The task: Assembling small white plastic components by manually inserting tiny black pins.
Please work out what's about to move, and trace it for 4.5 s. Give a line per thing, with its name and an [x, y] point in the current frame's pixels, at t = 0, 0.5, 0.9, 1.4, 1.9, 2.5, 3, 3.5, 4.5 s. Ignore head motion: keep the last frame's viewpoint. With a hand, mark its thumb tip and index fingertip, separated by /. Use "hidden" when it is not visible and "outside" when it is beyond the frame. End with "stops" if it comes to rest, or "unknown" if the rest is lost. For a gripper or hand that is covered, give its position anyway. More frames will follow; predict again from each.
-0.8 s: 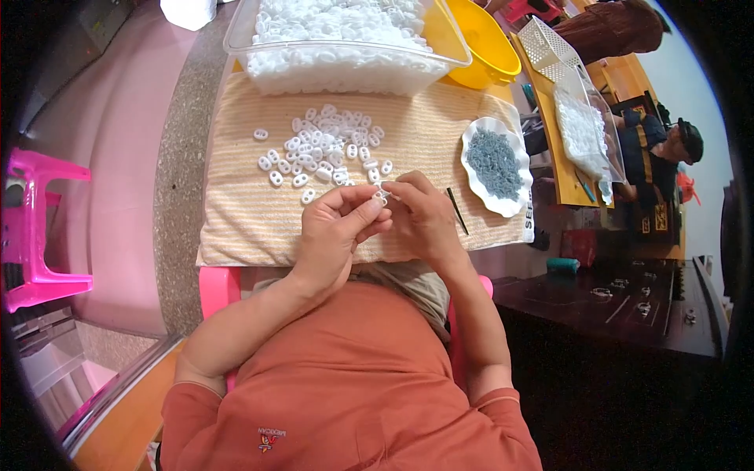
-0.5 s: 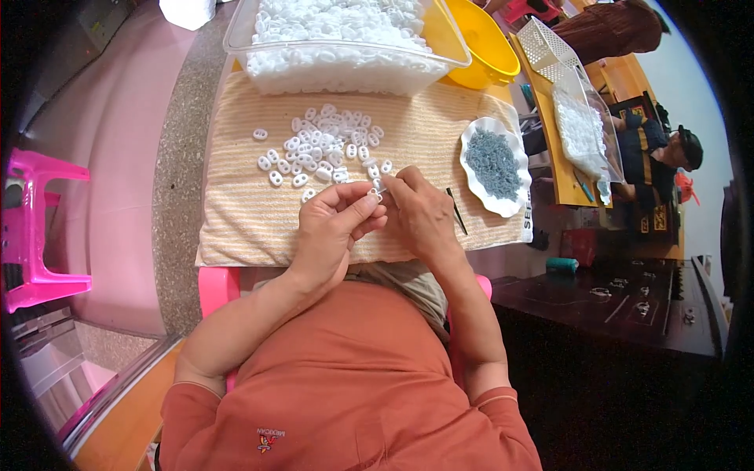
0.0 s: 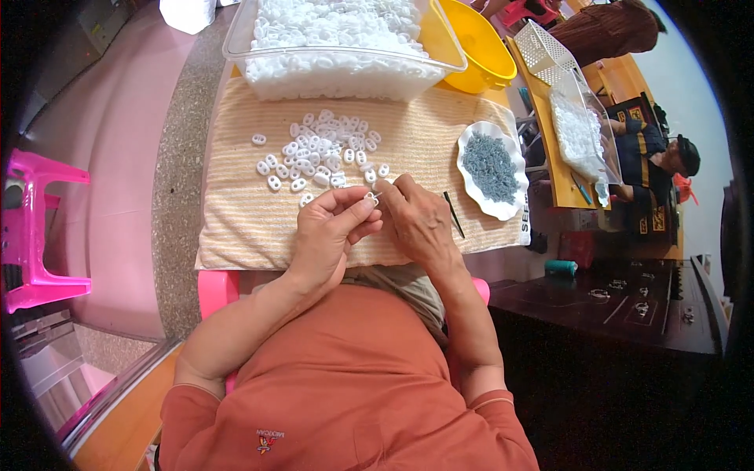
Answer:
right hand: [392, 205]/[384, 186] [390, 213]/[386, 199] [394, 214]/[384, 199] [386, 221]/[375, 199] [384, 216]/[376, 196] [380, 216]/[373, 200] [379, 222]/[370, 200] [389, 224]/[377, 196] [386, 216]/[381, 201]

